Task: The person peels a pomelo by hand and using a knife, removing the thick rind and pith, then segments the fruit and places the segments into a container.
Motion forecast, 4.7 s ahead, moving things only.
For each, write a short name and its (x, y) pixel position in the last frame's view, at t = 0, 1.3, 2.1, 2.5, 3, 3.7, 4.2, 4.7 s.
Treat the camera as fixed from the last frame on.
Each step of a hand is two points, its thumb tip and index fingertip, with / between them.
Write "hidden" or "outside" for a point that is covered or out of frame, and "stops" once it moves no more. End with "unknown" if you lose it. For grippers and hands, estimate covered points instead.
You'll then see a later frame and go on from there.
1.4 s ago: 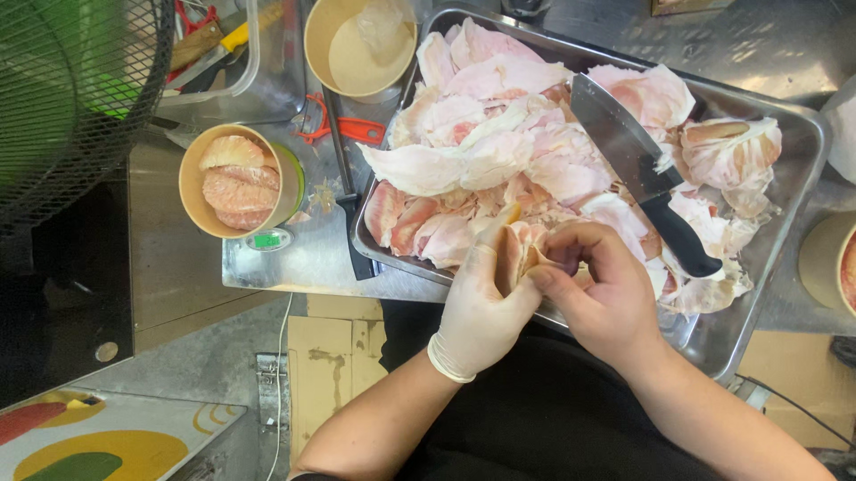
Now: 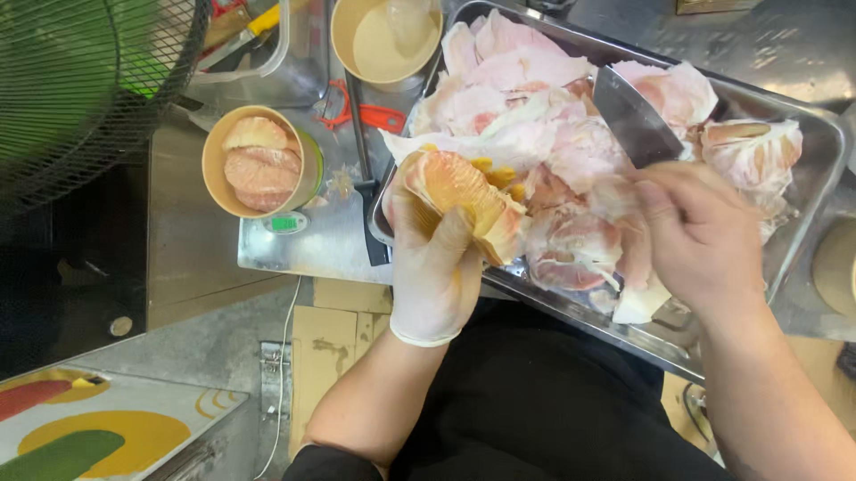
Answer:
black-handled kitchen knife: (650, 144) (650, 144) (676, 165) (555, 272) (552, 282) (534, 275) (539, 282) (539, 293)
pomelo wedge with membrane: (461, 203) (505, 230) (506, 248) (520, 226) (524, 233) (535, 237) (539, 246) (542, 255)
left hand: (461, 217)/(439, 155) (498, 213)/(505, 179) (527, 273)/(509, 196) (544, 262)/(538, 220) (541, 258)/(529, 220) (554, 278)/(552, 228) (548, 313)/(553, 291) (554, 311)/(568, 287)
right hand: (652, 195)/(646, 183) (567, 208)/(564, 191) (685, 240)/(717, 183) (617, 329)/(614, 247) (614, 338)/(607, 257) (590, 325)/(589, 246) (585, 333)/(575, 241) (577, 341)/(567, 241)

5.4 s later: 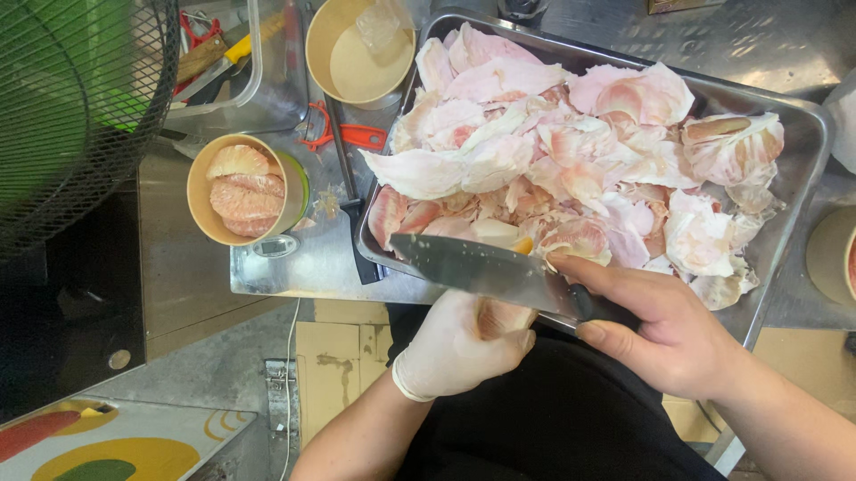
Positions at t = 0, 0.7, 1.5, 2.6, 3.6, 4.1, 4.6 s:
black-handled kitchen knife: (519, 279) (654, 131) (625, 144) stops
pomelo wedge with membrane: (503, 314) (506, 269) (529, 249) (509, 251) (517, 251) (494, 234) (478, 246)
peeled pomelo segment: hidden hidden hidden hidden (548, 240) (541, 218) (531, 232)
left hand: (524, 341)/(532, 283) (504, 303)/(504, 231) (522, 259)/(517, 204) (509, 277)/(502, 212) (527, 275)/(498, 189) (503, 249)/(482, 192) (485, 257)/(481, 219)
right hand: (589, 333)/(565, 259) (665, 209)/(686, 168) (547, 284)/(549, 219) (540, 279)/(530, 229) (563, 208)/(535, 200) (527, 203)/(523, 192) (544, 196)/(523, 195)

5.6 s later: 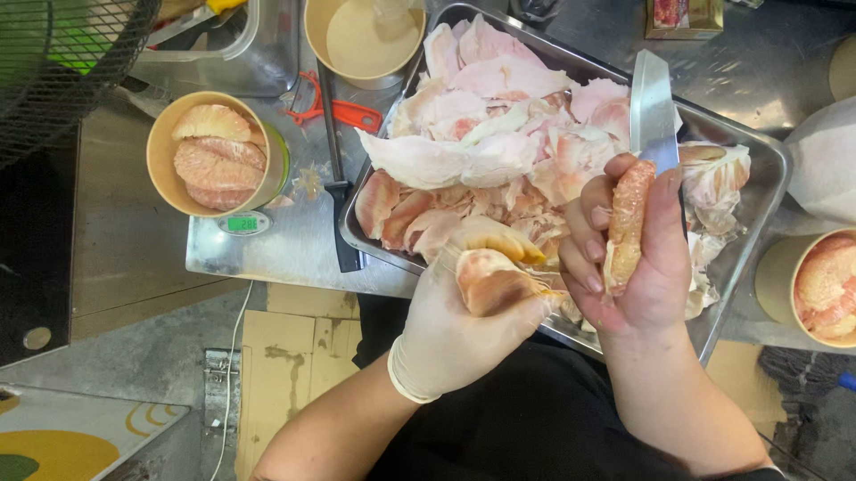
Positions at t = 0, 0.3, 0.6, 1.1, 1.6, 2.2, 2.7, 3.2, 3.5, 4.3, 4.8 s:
pomelo wedge with membrane: (498, 283) (551, 294) (553, 282) (531, 262) (515, 246) (519, 279) (363, 267) (324, 310) (317, 343) (316, 340) (304, 340)
peeled pomelo segment: (627, 224) (627, 209) (632, 210) (615, 227) (583, 231) (572, 230) (631, 242) (364, 166) (198, 147) (204, 172) (228, 159)
left hand: (542, 299)/(517, 245) (590, 303)/(561, 257) (588, 285)/(567, 247) (571, 278)/(550, 239) (543, 265)/(528, 235) (560, 283)/(546, 254) (397, 261)/(398, 252) (347, 303)/(342, 290) (333, 332)/(336, 324) (325, 332)/(333, 316) (305, 329)/(321, 307)
right hand: (683, 174)/(619, 175) (685, 168)/(626, 155) (703, 175)/(639, 153) (671, 200)/(610, 188) (577, 234)/(579, 205) (595, 202)/(569, 187) (668, 177)/(619, 204) (339, 123)/(337, 142) (181, 162)/(197, 130) (193, 172)/(193, 151) (270, 165)/(263, 147)

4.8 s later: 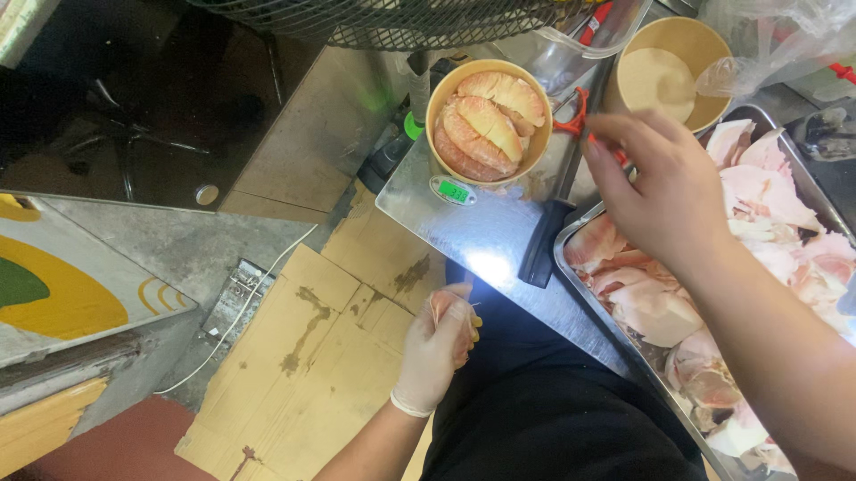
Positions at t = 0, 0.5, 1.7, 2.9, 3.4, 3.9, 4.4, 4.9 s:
pomelo wedge with membrane: (445, 307) (700, 286) (704, 317) (701, 310) (693, 314) (696, 309) (705, 297) (707, 307)
left hand: (462, 299)/(471, 286) (731, 315)/(706, 252) (702, 361)/(711, 261) (711, 355)/(720, 324) (702, 358)/(711, 328) (708, 351)/(717, 313) (713, 340)/(712, 314) (708, 348)/(704, 306)
right hand: (590, 151)/(594, 132) (698, 348)/(722, 318) (717, 362)/(723, 342) (710, 378)/(725, 358) (740, 355)/(735, 346) outside (727, 365)/(738, 339) (728, 360)/(731, 344)

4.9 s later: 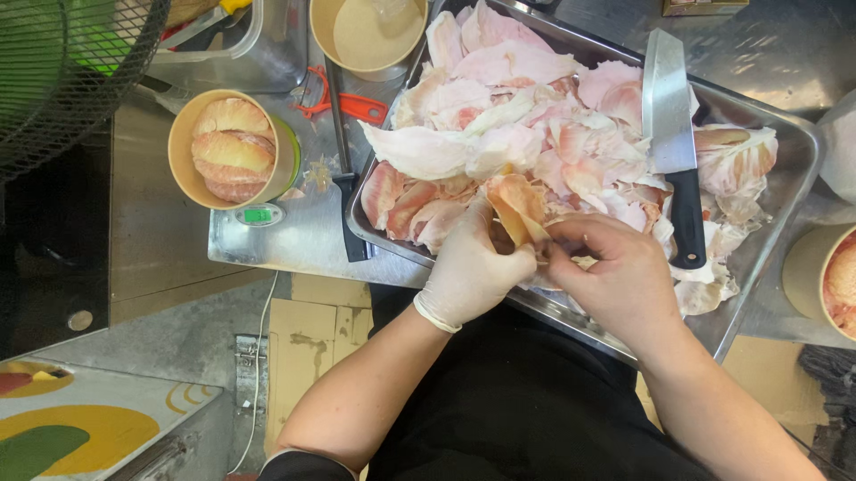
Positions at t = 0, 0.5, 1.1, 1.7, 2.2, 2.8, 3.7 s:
pomelo wedge with membrane: (516, 210) (524, 241) (528, 253) (487, 236) (473, 214) (450, 208) (595, 195)
thin pale pomelo membrane: hidden hidden hidden (533, 259) (532, 254) (608, 157) hidden
left hand: (531, 250)/(523, 207) (538, 282)/(546, 234) (546, 264)/(537, 214) (497, 238)/(487, 196) (508, 223)/(486, 175) (410, 174)/(451, 136) (565, 224)/(568, 198)
right hand: (557, 250)/(556, 232) (603, 248)/(592, 232) (543, 255)/(556, 234) (567, 241)/(563, 239) (537, 235)/(538, 227) (631, 206)/(658, 162) (651, 222)/(623, 149)

